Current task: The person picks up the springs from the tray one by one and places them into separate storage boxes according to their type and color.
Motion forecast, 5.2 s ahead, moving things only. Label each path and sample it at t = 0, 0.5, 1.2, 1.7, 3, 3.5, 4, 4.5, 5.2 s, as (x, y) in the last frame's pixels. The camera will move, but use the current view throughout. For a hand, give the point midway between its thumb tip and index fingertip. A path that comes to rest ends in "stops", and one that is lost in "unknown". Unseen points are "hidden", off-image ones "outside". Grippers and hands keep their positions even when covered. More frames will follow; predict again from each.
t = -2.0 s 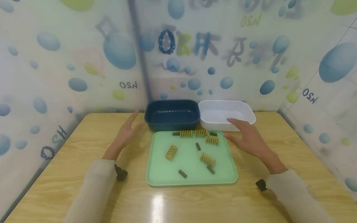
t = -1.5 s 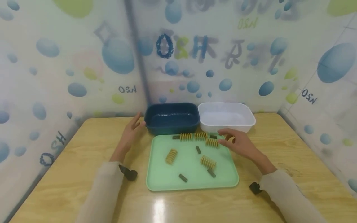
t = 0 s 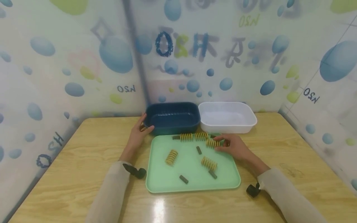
yellow coil spring: (213, 144) (213, 145) (212, 142) (210, 137) (192, 119) (187, 116) (182, 115) (176, 115) (170, 113)
right hand: (211, 145) (211, 146) (210, 143) (207, 138) (190, 120) (184, 117) (180, 116) (173, 115) (168, 114)

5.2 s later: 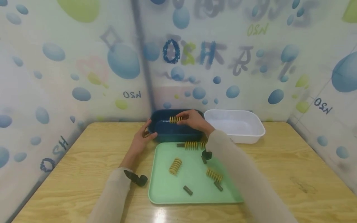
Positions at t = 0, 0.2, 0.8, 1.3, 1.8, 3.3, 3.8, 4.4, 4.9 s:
yellow coil spring: (176, 120) (175, 120) (172, 124) (170, 127) (172, 126) stops
right hand: (173, 120) (172, 120) (170, 125) (168, 127) (169, 125) (194, 117) (206, 128) (215, 141) (218, 146)

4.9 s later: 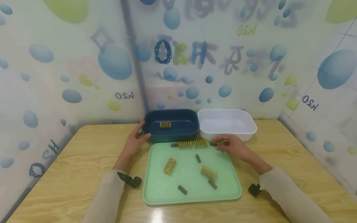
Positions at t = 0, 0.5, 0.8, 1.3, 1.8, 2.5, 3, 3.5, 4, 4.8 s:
small dark gray spring: (214, 144) (213, 144) (213, 144) (212, 146) (210, 147) (212, 149) (212, 150) (213, 147) (216, 132) (213, 123)
right hand: (211, 145) (212, 144) (211, 144) (212, 146) (210, 147) (210, 150) (210, 151) (211, 148) (214, 134) (212, 124)

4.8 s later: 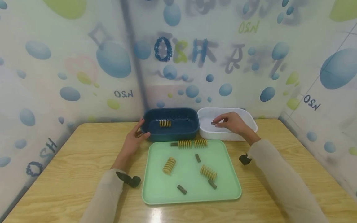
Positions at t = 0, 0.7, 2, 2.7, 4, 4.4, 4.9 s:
right hand: (212, 123) (210, 121) (209, 123) (208, 121) (213, 123) (211, 134) (212, 149)

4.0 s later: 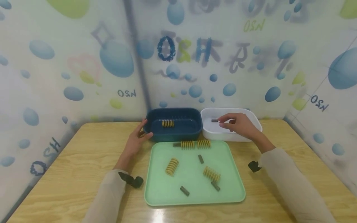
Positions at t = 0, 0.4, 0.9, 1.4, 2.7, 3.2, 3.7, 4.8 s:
yellow coil spring: (212, 174) (212, 174) (212, 174) (212, 174) (213, 166) (213, 166) (213, 163) (209, 146)
right hand: (217, 123) (215, 135) (215, 150) (209, 169) (210, 168) (211, 168) (211, 164) (206, 148)

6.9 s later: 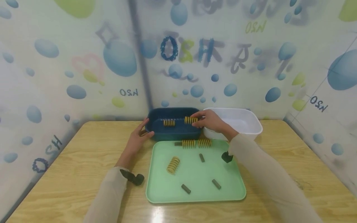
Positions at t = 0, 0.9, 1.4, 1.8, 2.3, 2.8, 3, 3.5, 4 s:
yellow coil spring: (191, 120) (182, 119) stops
right hand: (188, 121) (179, 119) (178, 120) (178, 122) (179, 123) (179, 123) (179, 123) (180, 122) (181, 119)

